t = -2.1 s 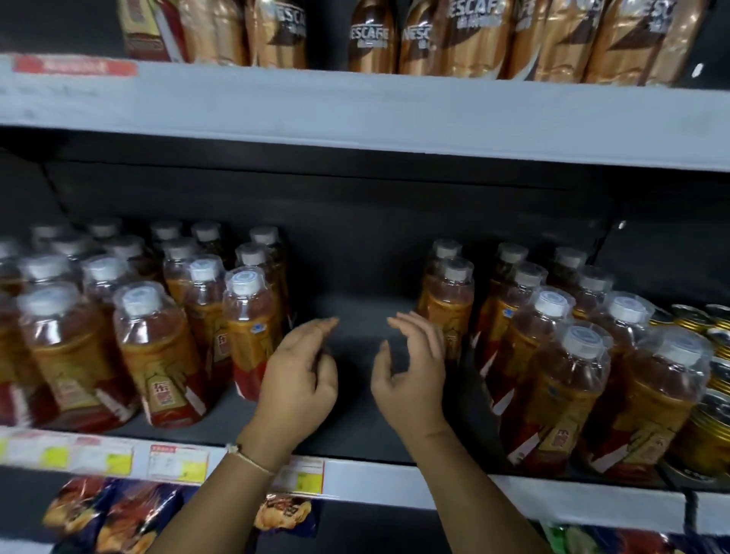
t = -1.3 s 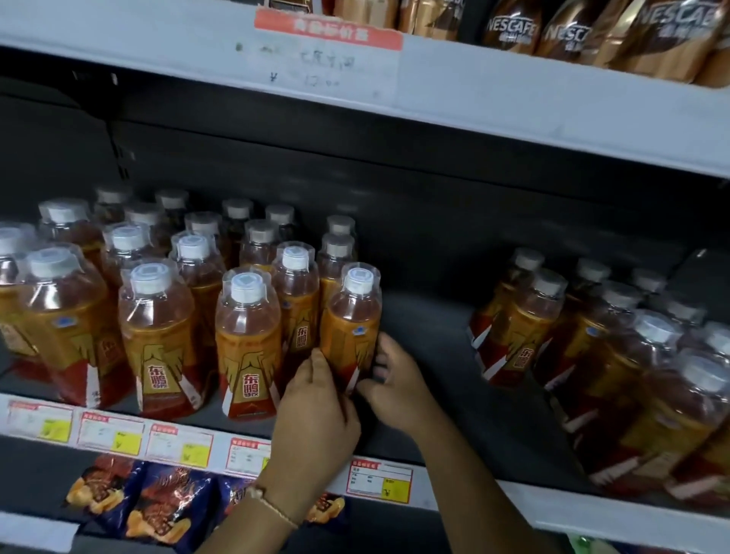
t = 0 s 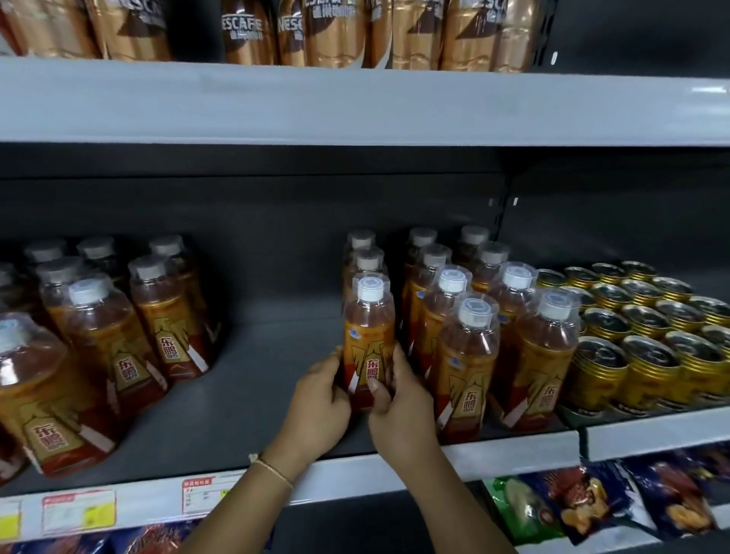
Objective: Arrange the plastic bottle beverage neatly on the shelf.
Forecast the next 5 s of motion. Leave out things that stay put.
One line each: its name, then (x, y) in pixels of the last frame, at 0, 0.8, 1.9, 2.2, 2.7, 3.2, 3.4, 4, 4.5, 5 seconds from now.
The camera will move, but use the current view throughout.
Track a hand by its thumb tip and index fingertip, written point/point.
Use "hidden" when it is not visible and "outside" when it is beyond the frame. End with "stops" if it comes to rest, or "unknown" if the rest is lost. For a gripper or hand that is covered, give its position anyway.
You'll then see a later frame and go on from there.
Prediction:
amber drink bottle with white cap: (169, 319) (169, 319) (169, 319) (172, 309) (260, 308) (294, 292) (294, 292) (289, 338) (342, 375) (387, 376)
left hand: (329, 390)/(350, 346) (334, 391)/(349, 347) (156, 375)/(136, 332) (154, 368)/(139, 331) (211, 322)/(235, 324) (256, 304)/(285, 310) (257, 303)/(285, 311) (252, 359)/(275, 355) (302, 409)/(335, 398) (353, 417)/(381, 395)
right hand: (377, 378)/(397, 335) (382, 384)/(407, 338) (178, 355)/(200, 318) (150, 352)/(176, 321) (250, 343)/(272, 303) (292, 322)/(320, 292) (291, 321)/(322, 293) (283, 373)/(303, 336) (340, 421)/(354, 375) (381, 420)/(404, 376)

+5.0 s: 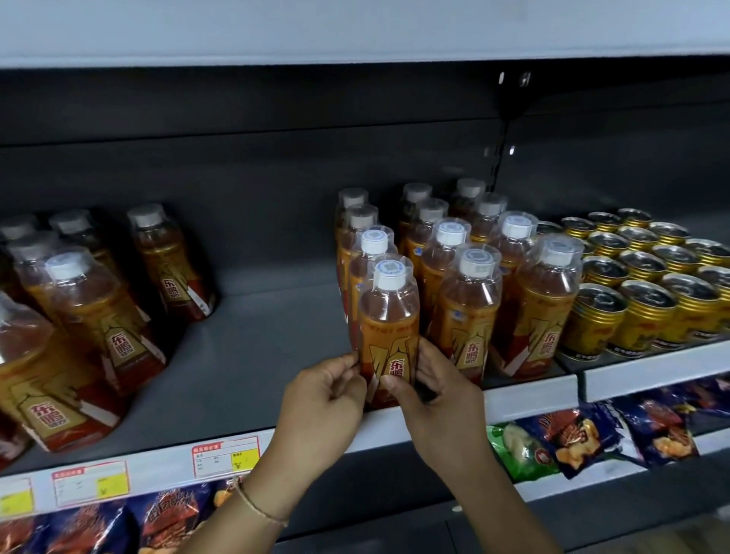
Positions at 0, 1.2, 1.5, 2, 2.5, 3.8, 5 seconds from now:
amber drink bottle with white cap: (170, 263) (170, 263) (170, 263) (162, 258) (242, 262) (285, 245) (281, 239)
left hand: (356, 376)/(384, 353) (185, 333)/(165, 282) (190, 351)/(150, 301) (190, 347)/(149, 298) (212, 330)/(205, 289) (250, 261)/(286, 268) (130, 400)/(72, 326)
right hand: (385, 377)/(406, 333) (235, 316)/(239, 290) (206, 297)/(220, 275) (176, 301)/(188, 286) (243, 302)/(264, 278) (293, 284)/(324, 257) (121, 363)/(117, 316)

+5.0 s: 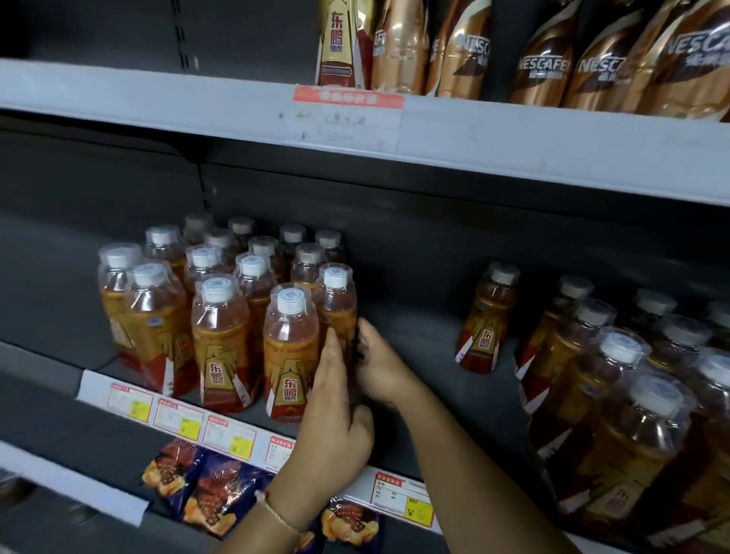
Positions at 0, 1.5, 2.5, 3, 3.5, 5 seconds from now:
amber drink bottle with white cap: (336, 320) (487, 346) (493, 332) stops
amber drink bottle with white cap: (290, 354) (290, 354) (290, 354) (293, 350) (347, 363) (503, 377)
left hand: (357, 407)/(336, 328) (459, 391)/(487, 360) (410, 367)/(429, 342) (262, 384)/(264, 337) (317, 395)/(327, 363) (466, 415)/(475, 382)
right hand: (331, 364)/(336, 322) (487, 397)/(511, 362) (466, 388)/(489, 345) (282, 387)/(307, 341) (332, 407)/(347, 363) (490, 428)/(547, 388)

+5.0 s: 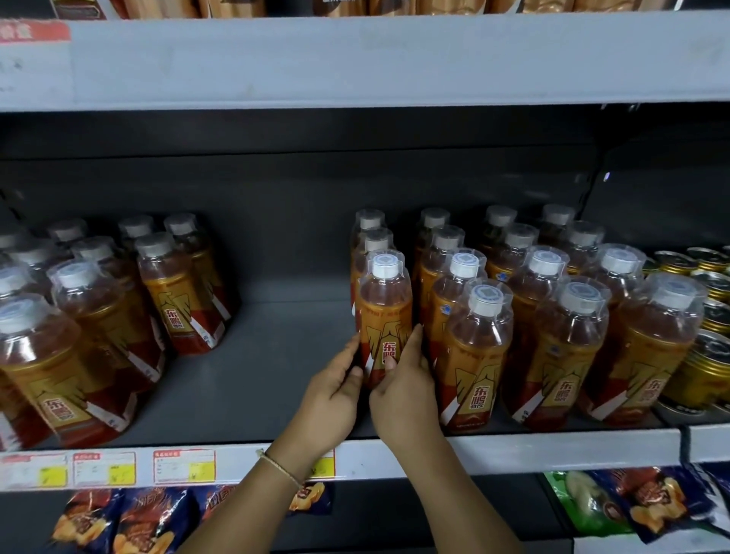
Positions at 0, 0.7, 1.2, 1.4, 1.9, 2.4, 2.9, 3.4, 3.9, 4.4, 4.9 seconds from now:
amber drink bottle with white cap: (180, 295) (180, 295) (180, 295) (180, 295) (199, 301) (286, 283) (307, 268) (309, 265) (281, 249) stops
left hand: (357, 366)/(362, 332) (318, 376)/(342, 346) (181, 356)/(146, 315) (179, 363)/(144, 325) (185, 358)/(173, 325) (267, 326)/(292, 303) (300, 308)/(313, 286) (298, 318)/(312, 283) (230, 307)/(227, 263) (193, 332)/(154, 287) (194, 332)/(167, 290)
right hand: (381, 370)/(424, 319) (393, 384)/(390, 337) (232, 343)/(245, 310) (194, 329)/(223, 290) (200, 337)/(210, 306) (290, 316)/(315, 277) (317, 301)/(340, 275) (313, 323)/(338, 281) (284, 295)/(283, 262) (202, 303)/(217, 277) (211, 311)/(220, 292)

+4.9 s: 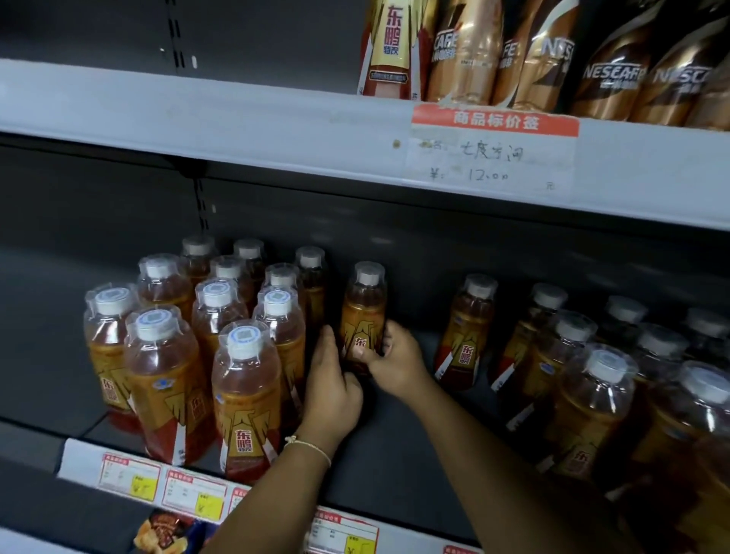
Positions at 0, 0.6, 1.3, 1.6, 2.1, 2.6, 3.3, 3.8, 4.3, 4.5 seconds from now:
amber drink bottle with white cap: (363, 316) (452, 365) (479, 365) (478, 361) (482, 343) stops
amber drink bottle with white cap: (246, 401) (246, 401) (246, 401) (246, 401) (246, 401) (246, 401) (279, 408) (438, 409) (486, 405) (487, 402)
left hand: (342, 374)/(324, 324) (422, 405)/(435, 381) (452, 410)/(457, 379) (451, 408)/(458, 377) (434, 391)/(424, 353) (306, 415)/(325, 372) (241, 477)/(265, 426) (390, 473)/(414, 433) (434, 455)/(459, 410) (435, 454)/(458, 410)
right hand: (353, 352)/(363, 334) (434, 397)/(450, 360) (476, 392)/(496, 365) (470, 390)/(494, 364) (485, 396)/(504, 358) (339, 402)/(343, 370) (273, 454)/(300, 389) (432, 451)/(455, 395) (478, 445)/(508, 390) (482, 443)/(511, 389)

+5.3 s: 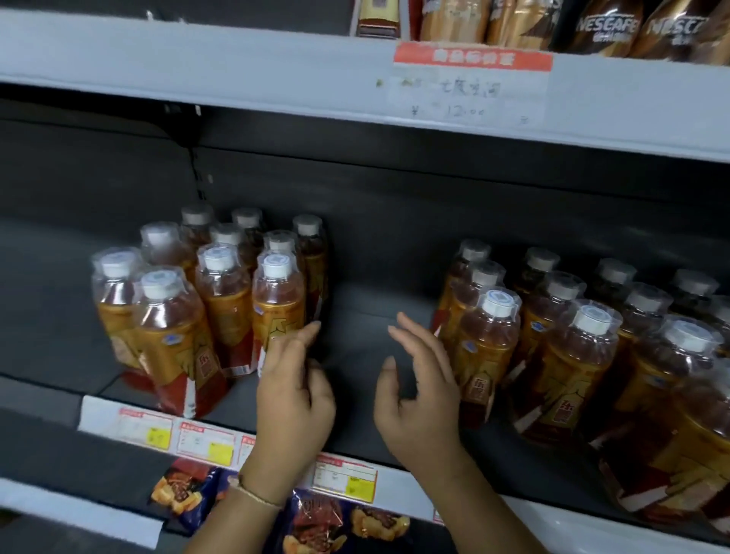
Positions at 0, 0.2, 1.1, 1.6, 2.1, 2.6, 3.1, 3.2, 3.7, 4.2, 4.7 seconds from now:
amber drink bottle with white cap: (278, 311) (278, 311) (331, 355) (478, 396) (542, 416) (550, 413) (544, 407) (548, 408) (567, 401) (567, 401) hidden
left hand: (310, 367)/(317, 322) (268, 373)/(255, 322) (293, 397)/(322, 355) (451, 450)/(494, 412) (530, 477)/(568, 426) (526, 481)/(545, 416) (542, 502)/(566, 432) (548, 504)/(569, 433) (385, 432)/(410, 388) (134, 392)/(121, 351) (205, 386)/(154, 349)
right hand: (393, 357)/(392, 326) (307, 349)/(323, 308) (335, 390)/(346, 344) (485, 442)/(499, 384) (559, 463)/(582, 405) (594, 475)/(607, 430) (576, 473)/(589, 431) (577, 477)/(588, 435) (497, 466)/(495, 431) (254, 387)/(250, 357) (222, 354)/(215, 340)

